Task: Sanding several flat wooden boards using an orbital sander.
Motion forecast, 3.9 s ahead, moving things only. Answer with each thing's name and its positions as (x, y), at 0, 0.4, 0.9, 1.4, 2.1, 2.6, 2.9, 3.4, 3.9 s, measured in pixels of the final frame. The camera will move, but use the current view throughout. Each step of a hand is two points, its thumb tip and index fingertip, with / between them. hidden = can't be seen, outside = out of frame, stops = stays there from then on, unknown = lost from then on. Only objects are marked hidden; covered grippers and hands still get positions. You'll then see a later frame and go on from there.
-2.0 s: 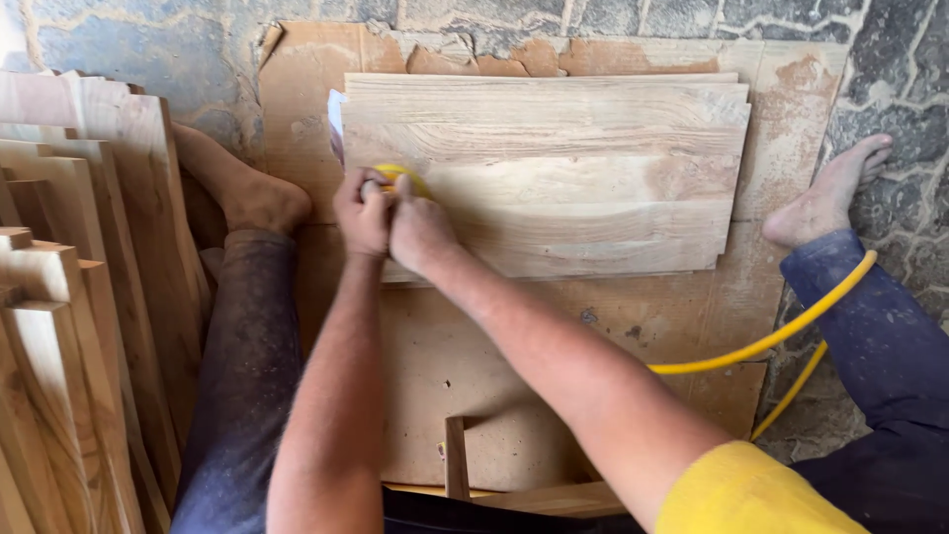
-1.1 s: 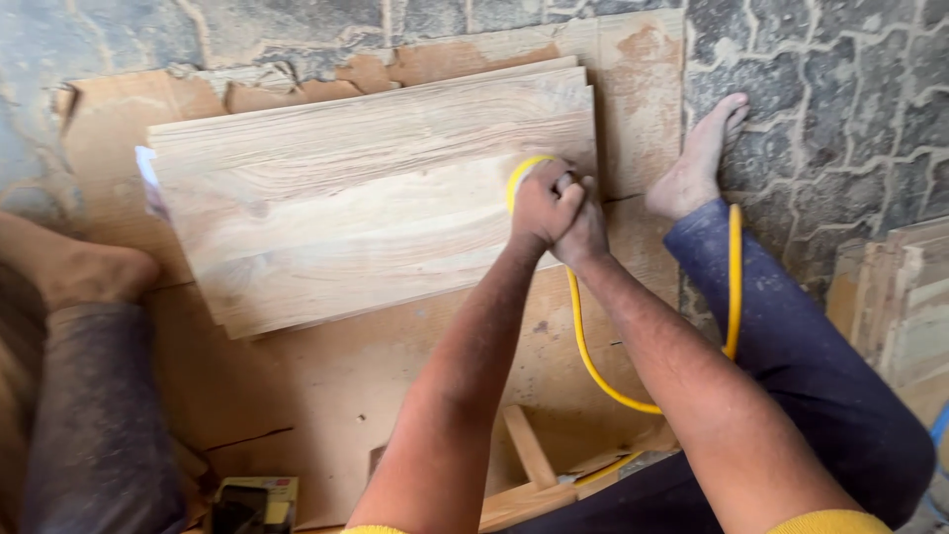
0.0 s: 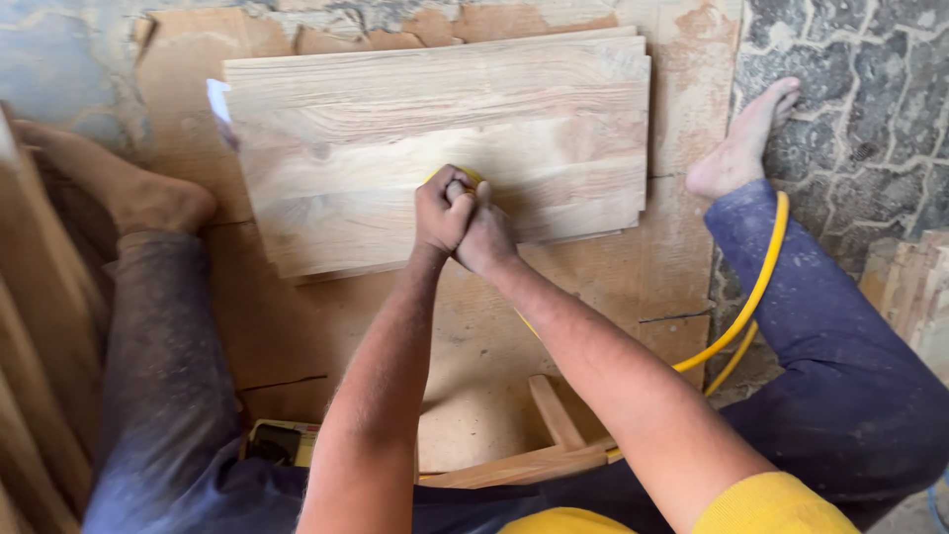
yellow orbital sander: (463, 188) (347, 224) (294, 266) (482, 230) (633, 178) (615, 79) (563, 49) (389, 55) (248, 151)
left hand: (467, 194)/(467, 187) (336, 231)/(340, 224) (276, 273)/(279, 263) (495, 234)/(494, 228) (679, 180)/(668, 170) (658, 66)/(651, 64) (576, 37)/(573, 39) (376, 52)/(384, 53) (213, 153)/(220, 147)
right hand: (445, 214)/(452, 186) (336, 245)/(346, 238) (296, 286)/(306, 267) (477, 250)/(489, 242) (624, 206)/(650, 169) (609, 108)/(636, 69) (538, 81)/(556, 52) (381, 87)/(403, 67) (241, 168)/(252, 153)

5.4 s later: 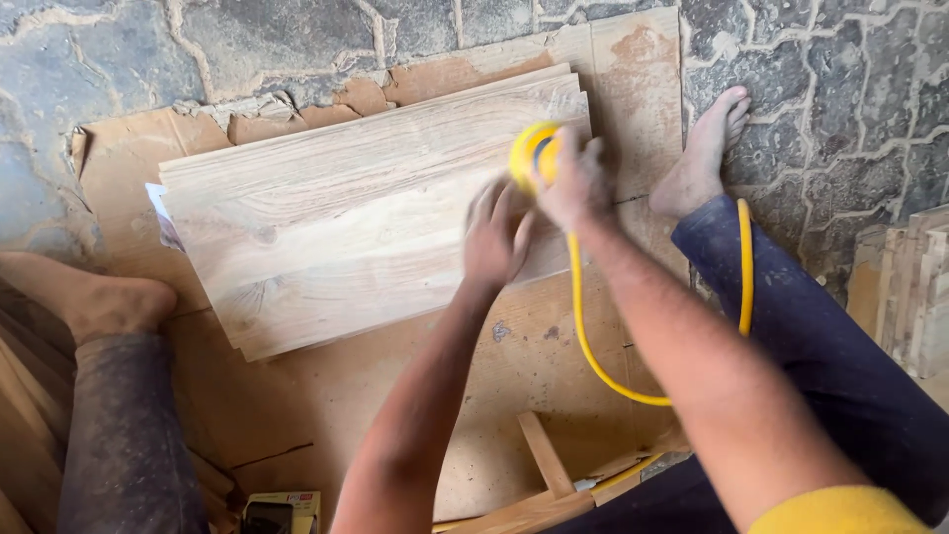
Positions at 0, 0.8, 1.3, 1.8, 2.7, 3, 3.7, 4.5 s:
yellow orbital sander: (543, 157) (329, 131) (167, 243) (321, 142) (498, 309) (499, 321) (486, 353) (544, 134)
pale wooden board with notched corners: (385, 215) (385, 215) (385, 215) (385, 215) (409, 216) (409, 247) (395, 211) (395, 211)
left hand: (526, 215)/(505, 184) (399, 307)/(342, 291) (392, 326)/(343, 296) (395, 306)/(345, 278) (432, 159)/(391, 120) (433, 218)/(405, 204) (468, 307)/(455, 288) (593, 125)/(545, 117)
right hand: (538, 170)/(570, 137) (325, 150)/(330, 86) (189, 263)/(139, 219) (313, 157)/(326, 98) (498, 339)/(510, 305) (505, 354)/(509, 324) (497, 379)/(498, 345) (566, 110)/(569, 122)

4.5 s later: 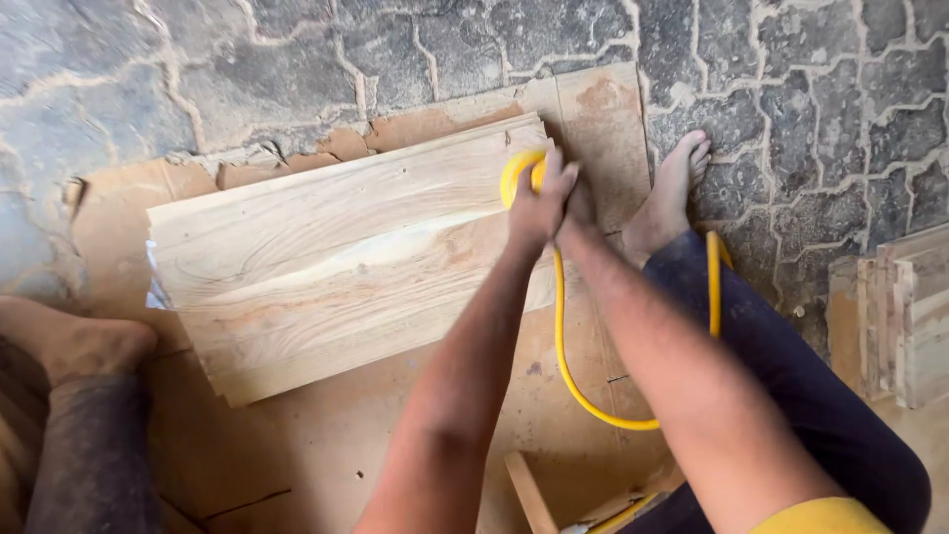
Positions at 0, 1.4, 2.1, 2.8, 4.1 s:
yellow orbital sander: (529, 179) (254, 197) (210, 264) (459, 182) (446, 221)
left hand: (575, 173)/(530, 164) (245, 192)/(242, 190) (190, 264)/(195, 252) (488, 176)/(455, 171) (449, 217)/(448, 209)
right hand: (550, 157)/(554, 167) (229, 185)/(274, 201) (181, 266)/(205, 276) (468, 169)/(481, 173) (424, 222)/(437, 219)

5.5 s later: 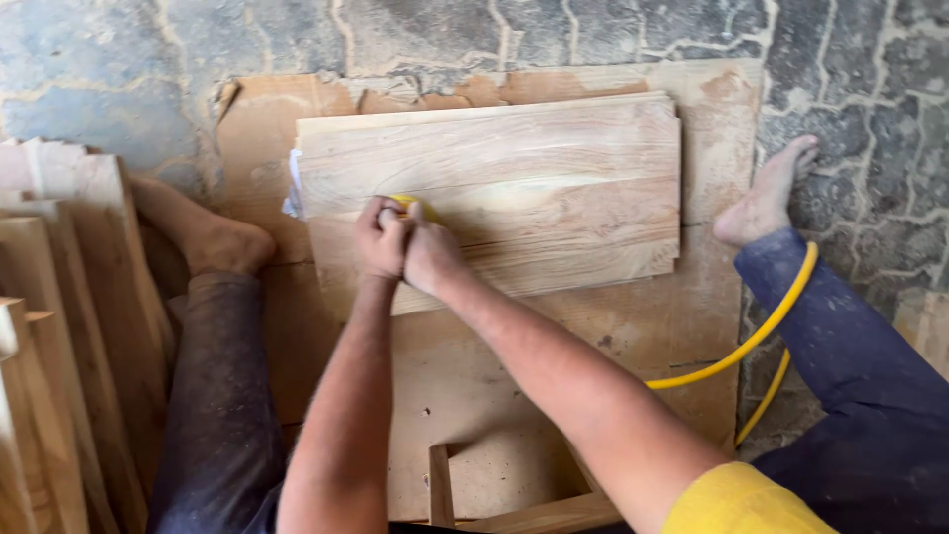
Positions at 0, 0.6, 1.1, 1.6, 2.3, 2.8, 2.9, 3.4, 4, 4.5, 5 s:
yellow orbital sander: (406, 215) (596, 196) (682, 221) (556, 244) (385, 300) (346, 326) (371, 324) (488, 296) (643, 259) (680, 185) (587, 114)
left hand: (399, 218)/(401, 212) (615, 192)/(607, 174) (730, 256)/(668, 221) (599, 262)/(550, 235) (401, 311)/(373, 291) (343, 341)/(333, 320) (374, 332)/(358, 314) (510, 311)/(474, 290) (696, 277)/(652, 247) (737, 199)/(689, 173) (636, 110)/(583, 101)
right hand: (391, 237)/(395, 228) (585, 210)/(608, 195) (671, 225)/(697, 210) (557, 250)/(566, 234) (372, 297)/(391, 306) (326, 341)/(339, 337) (353, 330)/(368, 337) (483, 293)/(493, 313) (644, 259)/(650, 257) (675, 190)/(701, 176) (606, 94)/(607, 111)

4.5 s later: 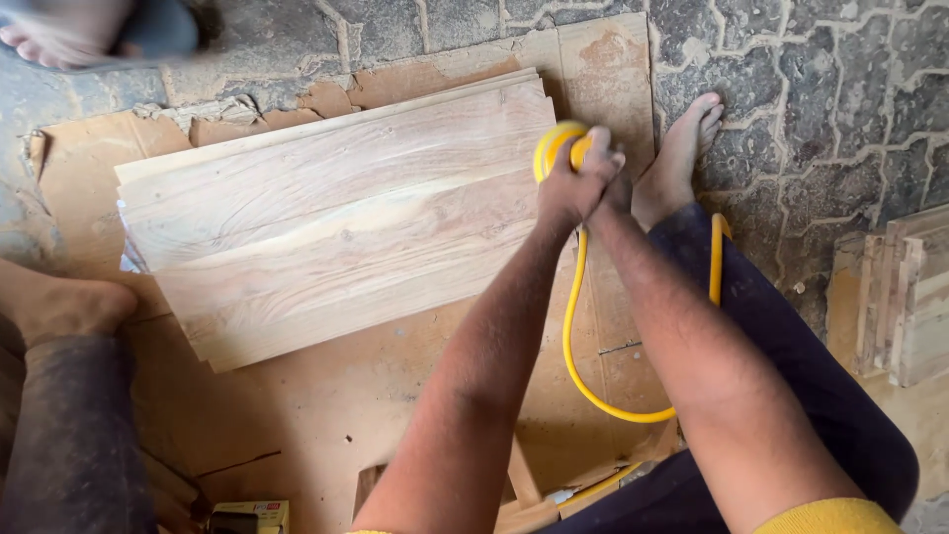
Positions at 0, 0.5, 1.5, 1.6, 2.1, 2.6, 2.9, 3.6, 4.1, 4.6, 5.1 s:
yellow orbital sander: (565, 154) (430, 92) (110, 200) (104, 210) (155, 297) (259, 293) (372, 234) (553, 138) (353, 116) (147, 250) (290, 212)
left hand: (616, 165)/(572, 140) (468, 81)/(428, 77) (98, 192)/(106, 189) (84, 204)/(101, 198) (137, 300)/(142, 289) (259, 299)/(254, 283) (388, 242)/(365, 222) (562, 201)/(532, 168) (463, 310)/(457, 269) (398, 329)/(375, 280) (374, 316)/(366, 282)
right hand: (567, 160)/(592, 141) (443, 66)/(460, 84) (63, 182)/(137, 189) (48, 195)/(124, 204) (156, 308)/(150, 289) (248, 288)/(275, 301) (376, 214)/(410, 222) (547, 146)/(581, 117) (357, 138)/(371, 75) (148, 272)/(122, 237) (299, 233)/(291, 192)

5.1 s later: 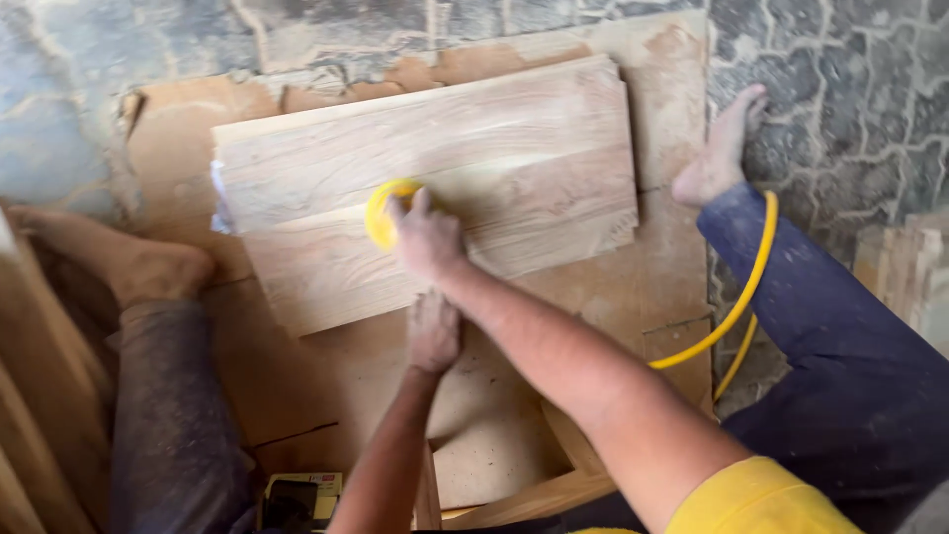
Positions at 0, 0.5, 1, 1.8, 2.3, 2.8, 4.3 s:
yellow orbital sander: (397, 214) (623, 150) (575, 282) (567, 327) (589, 345) (590, 283) (391, 109)
pale wooden board with notched corners: (432, 196) (432, 196) (471, 204) outside hidden hidden hidden
left hand: (463, 316)/(453, 283) (456, 199)/(419, 150) (471, 158)/(434, 108) (160, 466)/(143, 418) outside unknown
right hand: (405, 234)/(399, 194) (611, 155)/(648, 129) (569, 308)/(595, 269) (564, 350)/(577, 313) (584, 364)/(600, 328) (577, 295)/(608, 257) (374, 139)/(391, 125)

